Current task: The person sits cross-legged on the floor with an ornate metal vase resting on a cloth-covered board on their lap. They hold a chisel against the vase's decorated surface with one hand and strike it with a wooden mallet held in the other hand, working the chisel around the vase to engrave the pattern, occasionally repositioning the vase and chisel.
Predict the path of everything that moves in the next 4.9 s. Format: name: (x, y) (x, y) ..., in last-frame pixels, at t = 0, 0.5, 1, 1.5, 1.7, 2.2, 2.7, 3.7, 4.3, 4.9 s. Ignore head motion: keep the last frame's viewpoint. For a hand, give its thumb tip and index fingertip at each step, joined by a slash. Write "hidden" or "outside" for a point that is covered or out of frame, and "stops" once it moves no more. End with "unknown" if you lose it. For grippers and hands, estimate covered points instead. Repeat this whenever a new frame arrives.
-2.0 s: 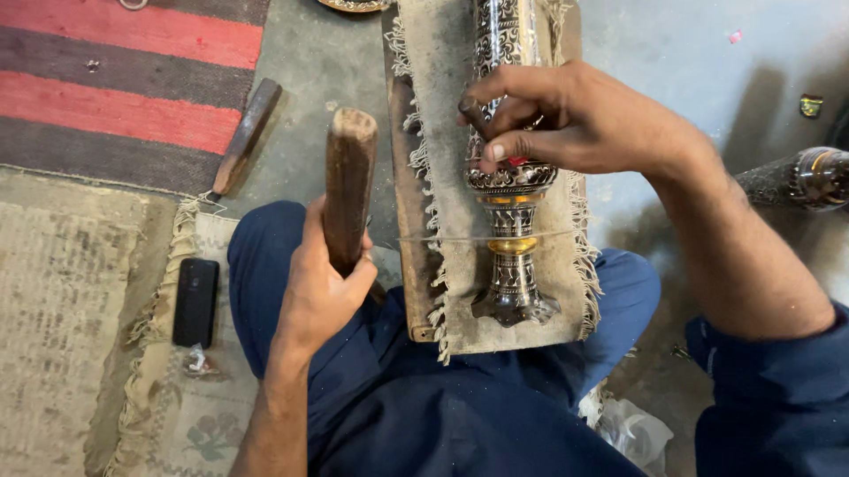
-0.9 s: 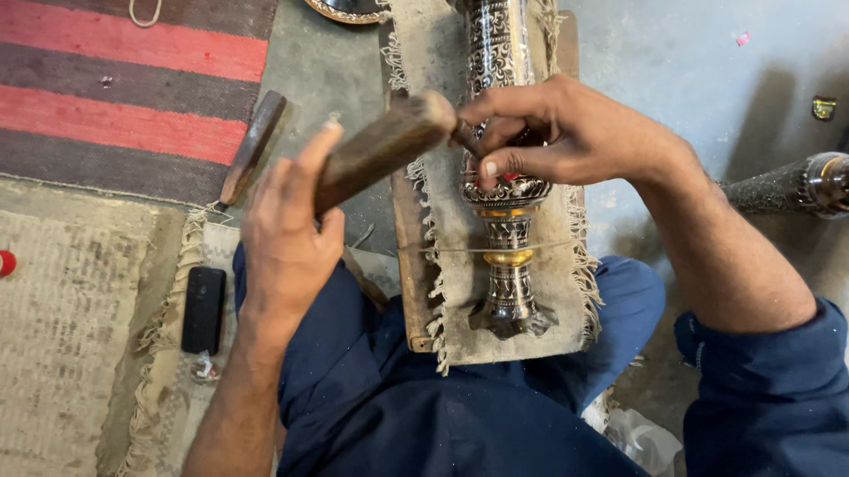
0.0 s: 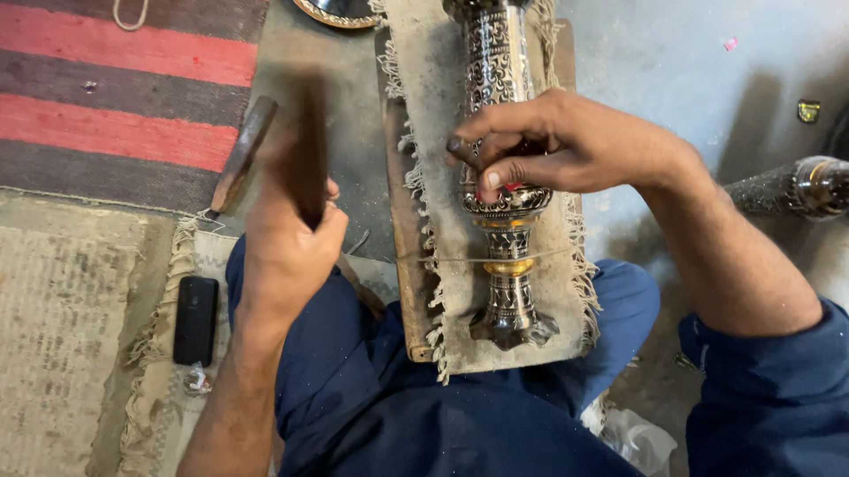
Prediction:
wooden stick mallet: (305, 156) (322, 136) (337, 202) (377, 247) (356, 270) (356, 270) (375, 259) (394, 175) (399, 182) (384, 179)
small dark metal chisel: (471, 159) (471, 147) (577, 41) (618, 115) (623, 131) (633, 168) (591, 172) (552, 158) (544, 161) (536, 167)
ornate engraved metal vase: (504, 151) (504, 151) (504, 151) (504, 151) (504, 151) (512, 145) (522, 164) stops
left hand: (330, 207)/(329, 132) (347, 204)/(320, 131) (337, 252)/(318, 198) (390, 254)/(384, 205) (540, 322)/(545, 302) (558, 326)/(570, 317) (375, 286)/(357, 252) (358, 210)/(352, 156) (344, 201)/(365, 158) (346, 199)/(361, 158)
right hand: (493, 181)/(457, 153) (491, 167)/(452, 130) (564, 88)/(555, 59) (575, 108)/(594, 83) (507, 172)/(532, 128) (628, 171)/(628, 157) (566, 180)/(595, 145) (533, 164)/(559, 149) (530, 164)/(549, 146) (522, 171)/(537, 146)

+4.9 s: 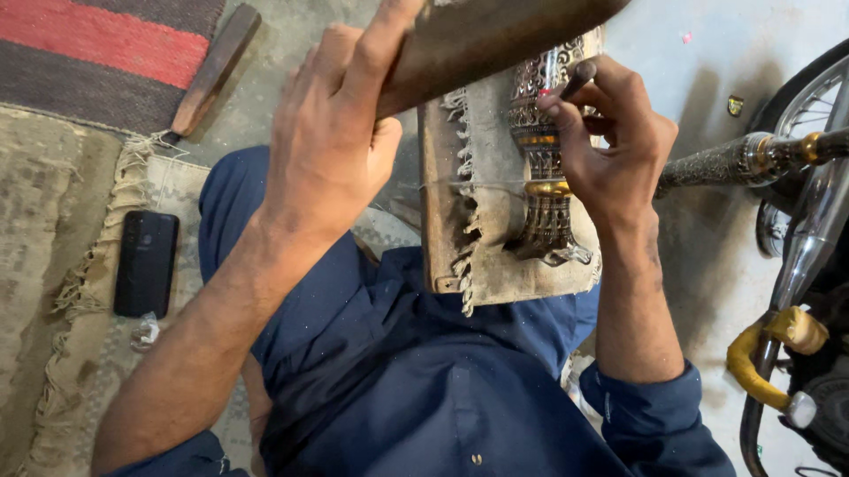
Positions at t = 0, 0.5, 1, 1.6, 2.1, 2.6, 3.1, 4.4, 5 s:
wooden stick mallet: (444, 56) (454, 34) (447, 49) (459, 46) (480, 26) (447, 34) (485, 7) stops
small dark metal chisel: (572, 86) (586, 77) (598, 81) (586, 92) (586, 89) (582, 91) (583, 82) (592, 95) (590, 96)
left hand: (369, 97)/(421, 26) (378, 83)/(432, 0) (386, 118)/(430, 11) (389, 66)/outside (390, 67)/outside (373, 44)/outside (386, 21)/outside (433, 20)/outside (419, 20)/outside
right hand: (554, 93)/(580, 60) (565, 86)/(598, 58) (582, 93)/(609, 76) (568, 99)/(600, 78) (568, 99)/(599, 77) (570, 101)/(592, 71) (567, 95)/(594, 73) (570, 104)/(605, 84) (570, 106)/(601, 80)

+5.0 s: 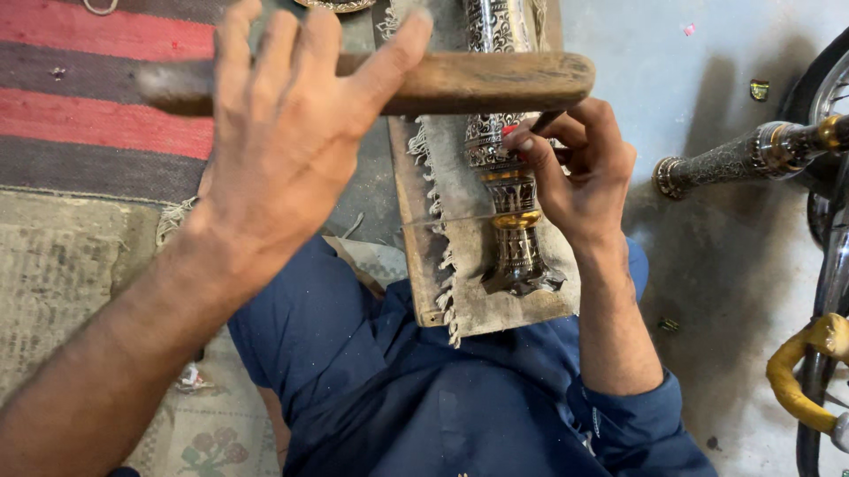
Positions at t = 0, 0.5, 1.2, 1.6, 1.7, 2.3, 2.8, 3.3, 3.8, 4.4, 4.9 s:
wooden stick mallet: (385, 85) (407, 62) (412, 80) (471, 48) (456, 56) (462, 50) (405, 57) (464, 21) (392, 50) (398, 41) (392, 77)
small dark metal chisel: (543, 122) (553, 114) (557, 118) (552, 123) (549, 124) (545, 127) (540, 131) (549, 117) (607, 105) (551, 104) (540, 89)
left hand: (345, 94)/(409, 19) (351, 76)/outside (349, 135)/(388, 37) (383, 92)/outside (373, 81)/outside (348, 74)/outside (347, 55)/outside (373, 38)/outside (325, 83)/(380, 7) (339, 105)/outside (336, 147)/(360, 47)
right hand: (527, 133)/(549, 106) (530, 128)/(556, 101) (539, 129)/(568, 109) (530, 135)/(565, 113) (528, 137)/(560, 112) (525, 140)/(552, 113) (523, 141)/(546, 120) (527, 130)/(554, 105) (583, 108)/(606, 85) (532, 117)/(563, 90) (524, 115)/(533, 72)

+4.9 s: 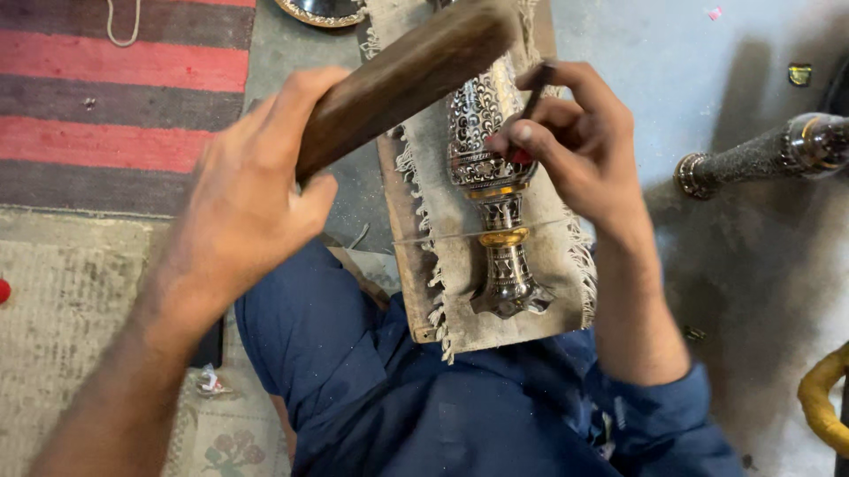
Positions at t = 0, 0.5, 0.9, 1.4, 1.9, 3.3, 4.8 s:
wooden stick mallet: (371, 101) (337, 127) (355, 115) (339, 95) (352, 105) (345, 118) (422, 106)
small dark metal chisel: (533, 98) (486, 116) (486, 116) (476, 110) (474, 109) (543, 135) (517, 144)
left hand: (322, 171)/(334, 76) (319, 197)/(297, 113) (319, 174)/(319, 73) (326, 163)/(324, 62) (325, 155)/(329, 66) (353, 195)/(334, 142) (335, 107)/(416, 8)
right hand: (517, 126)/(526, 80) (491, 143)/(475, 97) (489, 140)/(476, 92) (480, 138)/(470, 91) (482, 141)/(468, 86) (520, 150)/(548, 115) (501, 155)/(526, 124)

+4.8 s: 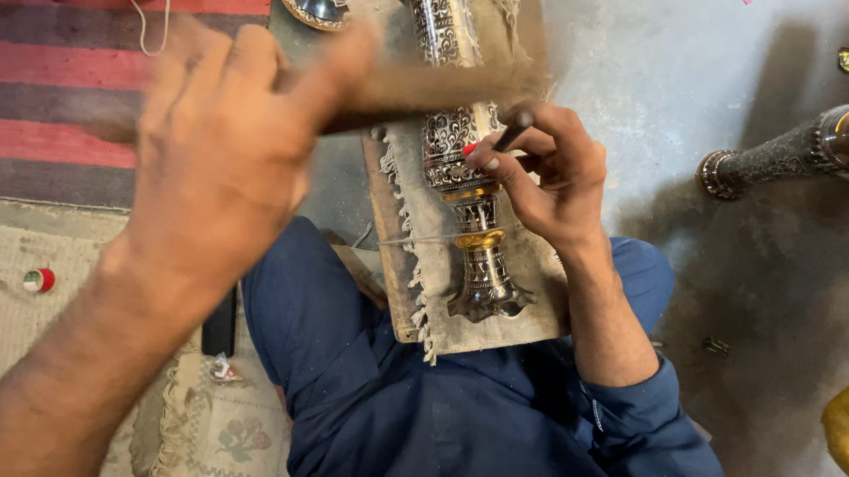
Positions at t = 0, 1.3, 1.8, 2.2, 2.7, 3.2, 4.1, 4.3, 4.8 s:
wooden stick mallet: (365, 98) (367, 21) (341, 103) (358, 252) (341, 267) (341, 267) (312, 88) (307, 105) (314, 102)
small dark metal chisel: (505, 138) (515, 127) (584, 93) (630, 139) (614, 131) (505, 120) (508, 118) (507, 116) (504, 122)
ornate engraved metal vase: (462, 138) (462, 138) (462, 138) (462, 138) (476, 126) (471, 147) stops
left hand: (300, 103)/(358, 0) (331, 106)/outside (284, 161)/(312, 66) (353, 284)/(357, 230) (563, 302)/(571, 287) (450, 278)/(442, 252) (312, 133)/(302, 50) (309, 125)/(303, 56) (313, 143)/(320, 72)
right hand: (491, 150)/(513, 117) (494, 146)/(523, 110) (569, 103)/(596, 70) (607, 146)/(647, 108) (592, 140)/(629, 106) (495, 139)/(511, 92) (495, 135)/(515, 95) (493, 132)/(515, 94) (493, 139)/(509, 100)

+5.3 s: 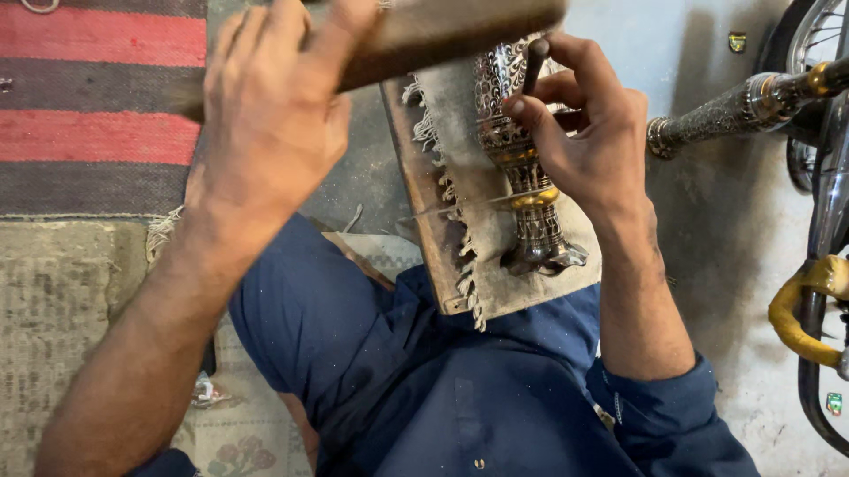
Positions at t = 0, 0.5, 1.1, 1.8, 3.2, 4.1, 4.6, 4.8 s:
wooden stick mallet: (385, 50) (386, 58) (399, 19) (369, 112) (372, 131) (361, 121) (351, 131) (301, 133)
small dark metal chisel: (531, 77) (527, 84) (532, 72) (511, 94) (497, 101) (500, 93) (481, 85) (481, 86)
left hand: (332, 90)/outside (329, 73)/outside (350, 66)/outside (376, 195)/(350, 140) (334, 169)/(337, 89) (344, 162)/(343, 71) (320, 174)/(333, 89) (354, 192)/(307, 119)
right hand: (516, 100)/(541, 51) (517, 100)/(539, 58) (525, 96)/(542, 48) (508, 117)/(511, 67) (504, 123)/(492, 72) (506, 116)/(495, 61) (498, 107)/(480, 55) (498, 110)/(473, 61)

